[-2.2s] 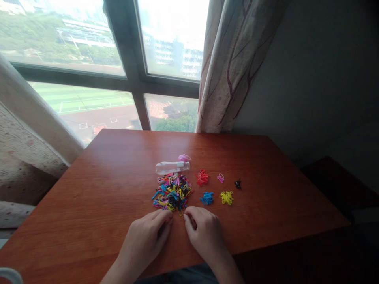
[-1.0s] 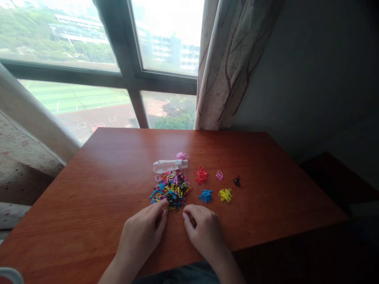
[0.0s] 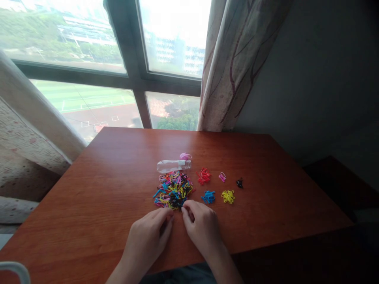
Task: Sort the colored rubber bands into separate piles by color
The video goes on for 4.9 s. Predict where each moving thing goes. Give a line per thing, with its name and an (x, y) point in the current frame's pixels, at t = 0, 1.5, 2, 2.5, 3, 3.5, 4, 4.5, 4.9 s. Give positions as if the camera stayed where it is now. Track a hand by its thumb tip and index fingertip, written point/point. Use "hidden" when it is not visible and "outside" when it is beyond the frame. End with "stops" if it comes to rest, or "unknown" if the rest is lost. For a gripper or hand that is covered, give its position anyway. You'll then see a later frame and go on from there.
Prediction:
black rubber band: (181, 205) (241, 186) (243, 185) hidden hidden hidden hidden hidden hidden
left hand: (169, 217)/(172, 217) (169, 218)/(172, 219) (170, 219)/(172, 220) (160, 216)/(162, 213) (154, 210)/(156, 205) (156, 207)/(158, 206) (157, 208)/(160, 206) (155, 215)/(157, 213) (160, 214)/(160, 212)
right hand: (186, 209)/(183, 213) (241, 189)/(241, 190) (247, 186)/(245, 187) (215, 202)/(210, 203) (196, 211)/(191, 212) stops

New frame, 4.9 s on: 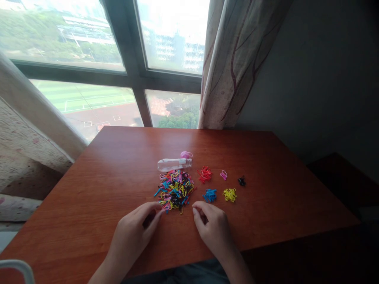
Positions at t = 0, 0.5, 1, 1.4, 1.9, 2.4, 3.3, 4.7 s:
pink rubber band: (166, 207) (179, 195) (226, 173) (224, 171) hidden hidden hidden hidden
left hand: (161, 212)/(161, 210) (175, 197)/(176, 197) (222, 171)/(223, 172) (221, 171)/(223, 170) (174, 199)/(176, 199) (163, 218)/(168, 215) (163, 218)/(168, 214) (159, 213)/(162, 210)
right hand: (197, 210)/(192, 210) (197, 209)/(192, 210) (197, 209)/(191, 210) (197, 209)/(191, 210) (195, 211)/(190, 212) (184, 215)/(183, 217) (186, 217)/(182, 219) (213, 205)/(208, 205)

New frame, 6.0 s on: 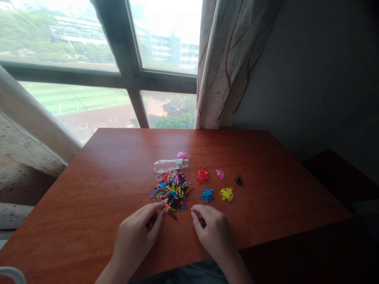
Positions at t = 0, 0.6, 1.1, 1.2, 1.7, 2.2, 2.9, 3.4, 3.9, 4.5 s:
red rubber band: (166, 207) (205, 171) hidden hidden hidden hidden hidden hidden hidden hidden
blue rubber band: hidden hidden hidden hidden (161, 217) (169, 215) (170, 215) (168, 222) stops
black rubber band: (174, 217) (174, 217) (174, 217) (174, 217) (174, 217) (174, 217) (176, 218) (178, 217) (243, 184) (241, 183)
left hand: (162, 211)/(165, 208) (202, 173)/(200, 175) (178, 193)/(178, 191) (169, 202)/(170, 200) (158, 223)/(158, 221) (163, 219)/(165, 217) (164, 218)/(166, 214) (164, 219)/(168, 213) (163, 219)/(166, 213) (163, 220)/(165, 221)
right hand: (196, 213)/(191, 214) (197, 213)/(191, 215) (196, 214)/(190, 216) (196, 214)/(190, 216) (196, 213)/(190, 216) (196, 213)/(190, 215) (183, 222)/(182, 221) (187, 220)/(183, 225) (246, 187)/(246, 188) (244, 187)/(242, 187)

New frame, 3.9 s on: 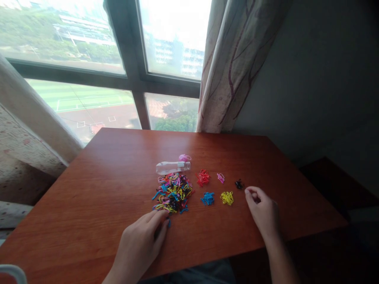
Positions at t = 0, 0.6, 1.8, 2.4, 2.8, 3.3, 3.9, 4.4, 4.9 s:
blue rubber band: (169, 223) (171, 223) (208, 196) hidden hidden hidden hidden hidden hidden
left hand: (165, 220)/(167, 215) (164, 221)/(166, 222) (198, 195)/(200, 196) (190, 200)/(187, 205) (162, 218)/(164, 218) (164, 222)/(167, 222) stops
right hand: (246, 191)/(245, 193) (244, 191)/(242, 191) (210, 217)/(204, 217) (209, 216)/(204, 216) (206, 217)/(201, 218) (196, 214)/(190, 215) (191, 208)/(186, 205) stops

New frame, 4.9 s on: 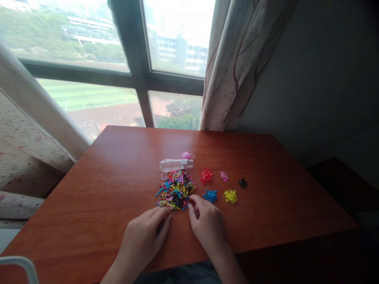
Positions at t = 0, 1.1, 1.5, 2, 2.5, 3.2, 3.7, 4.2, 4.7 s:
red rubber band: (188, 200) (209, 176) hidden hidden hidden hidden hidden hidden hidden
blue rubber band: (185, 207) (185, 207) (185, 207) (185, 207) (185, 205) (213, 193) hidden hidden hidden
left hand: (168, 217)/(170, 216) (167, 217)/(170, 216) (167, 217)/(169, 217) (171, 216)/(175, 215) (180, 210)/(183, 210) (205, 194)/(205, 198) (177, 205)/(178, 206) (168, 216)/(173, 213) (169, 217)/(173, 216)
right hand: (193, 206)/(189, 202) (213, 178)/(211, 179) (209, 186)/(206, 186) (198, 216)/(193, 220) (198, 217)/(193, 221) (199, 217)/(195, 222) (198, 217)/(193, 220) (187, 211)/(184, 210) (186, 209)/(183, 211)

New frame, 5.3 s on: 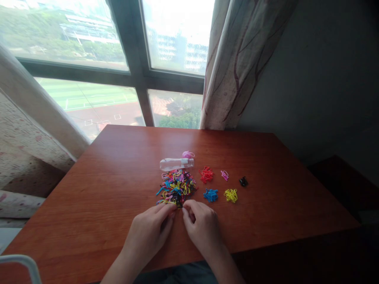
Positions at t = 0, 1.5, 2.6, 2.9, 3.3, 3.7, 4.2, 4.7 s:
black rubber band: (181, 205) (247, 183) hidden hidden hidden hidden hidden hidden
yellow rubber band: hidden hidden (173, 206) (174, 206) (175, 205) (176, 206) (196, 201) (233, 191)
left hand: (171, 214)/(176, 210) (170, 215)/(176, 211) (166, 209)/(169, 205) (166, 209)/(169, 206) (167, 210)/(169, 208) (167, 211)/(170, 209) (188, 203)/(190, 205) (227, 187)/(227, 189)
right hand: (188, 210)/(184, 212) (252, 185)/(250, 186) (199, 208)/(196, 211) (200, 209)/(196, 213) (199, 209)/(196, 212) (199, 209)/(196, 213) (200, 216)/(196, 221) (202, 219)/(198, 223)

